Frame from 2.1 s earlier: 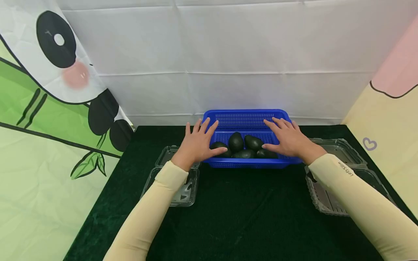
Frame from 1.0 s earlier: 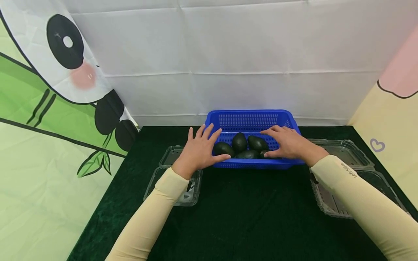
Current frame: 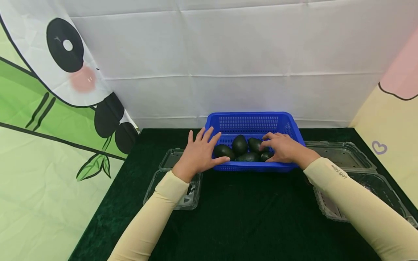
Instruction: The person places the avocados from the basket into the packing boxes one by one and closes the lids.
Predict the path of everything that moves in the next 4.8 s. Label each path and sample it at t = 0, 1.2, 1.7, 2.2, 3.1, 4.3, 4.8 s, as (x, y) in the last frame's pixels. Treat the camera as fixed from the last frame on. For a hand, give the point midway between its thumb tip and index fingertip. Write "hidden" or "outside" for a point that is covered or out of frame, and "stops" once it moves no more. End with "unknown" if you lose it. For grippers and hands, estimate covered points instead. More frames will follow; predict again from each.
dark green avocado: (268, 157) (276, 152) stops
right hand: (256, 156) (263, 152) stops

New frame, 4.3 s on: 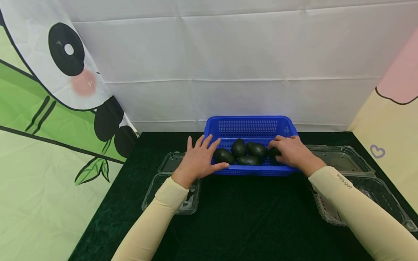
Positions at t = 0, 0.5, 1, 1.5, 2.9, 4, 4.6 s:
dark green avocado: (276, 155) (275, 156) (273, 155) (273, 155) (289, 144) (317, 158) (327, 169)
right hand: (264, 153) (264, 154) (264, 156) (264, 154) (279, 146) (306, 159) (315, 169)

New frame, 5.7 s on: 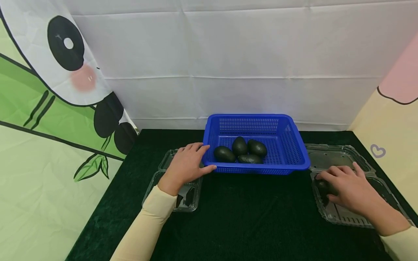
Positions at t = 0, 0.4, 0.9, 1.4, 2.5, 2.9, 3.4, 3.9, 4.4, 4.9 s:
dark green avocado: (326, 187) (327, 188) (327, 191) (328, 196) stops
right hand: (313, 188) (313, 187) (312, 190) (314, 180) (297, 148) (286, 137) (270, 134) (260, 134) (252, 135) (248, 136)

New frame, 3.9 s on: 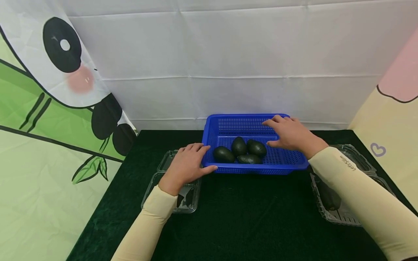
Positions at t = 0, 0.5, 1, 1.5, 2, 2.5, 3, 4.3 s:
dark green avocado: (257, 148) (257, 148) (257, 148) (257, 148) (257, 148) (257, 148) (258, 147) (259, 133)
right hand: (258, 134) (251, 135) (247, 136) (246, 135) (243, 137) (242, 142) (242, 145) (248, 135)

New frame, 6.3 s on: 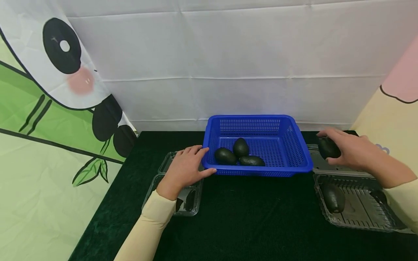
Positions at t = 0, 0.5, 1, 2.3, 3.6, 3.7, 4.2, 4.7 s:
dark green avocado: (329, 149) (348, 165) (359, 184) (360, 195) stops
right hand: (314, 148) (333, 163) (346, 183) (351, 183) (325, 144) (320, 141) (293, 129) (265, 129)

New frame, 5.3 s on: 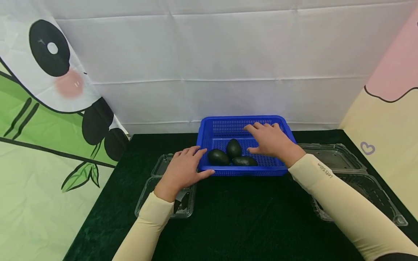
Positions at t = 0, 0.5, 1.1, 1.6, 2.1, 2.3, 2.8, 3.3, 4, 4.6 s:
dark green avocado: (245, 161) (245, 161) (245, 161) (242, 160) (247, 157) (248, 157) (253, 154) (254, 145) (258, 136) (264, 136)
right hand: (240, 140) (234, 150) (231, 155) (231, 158) (240, 158) (242, 158) (246, 154) (247, 146) (251, 138) (257, 138)

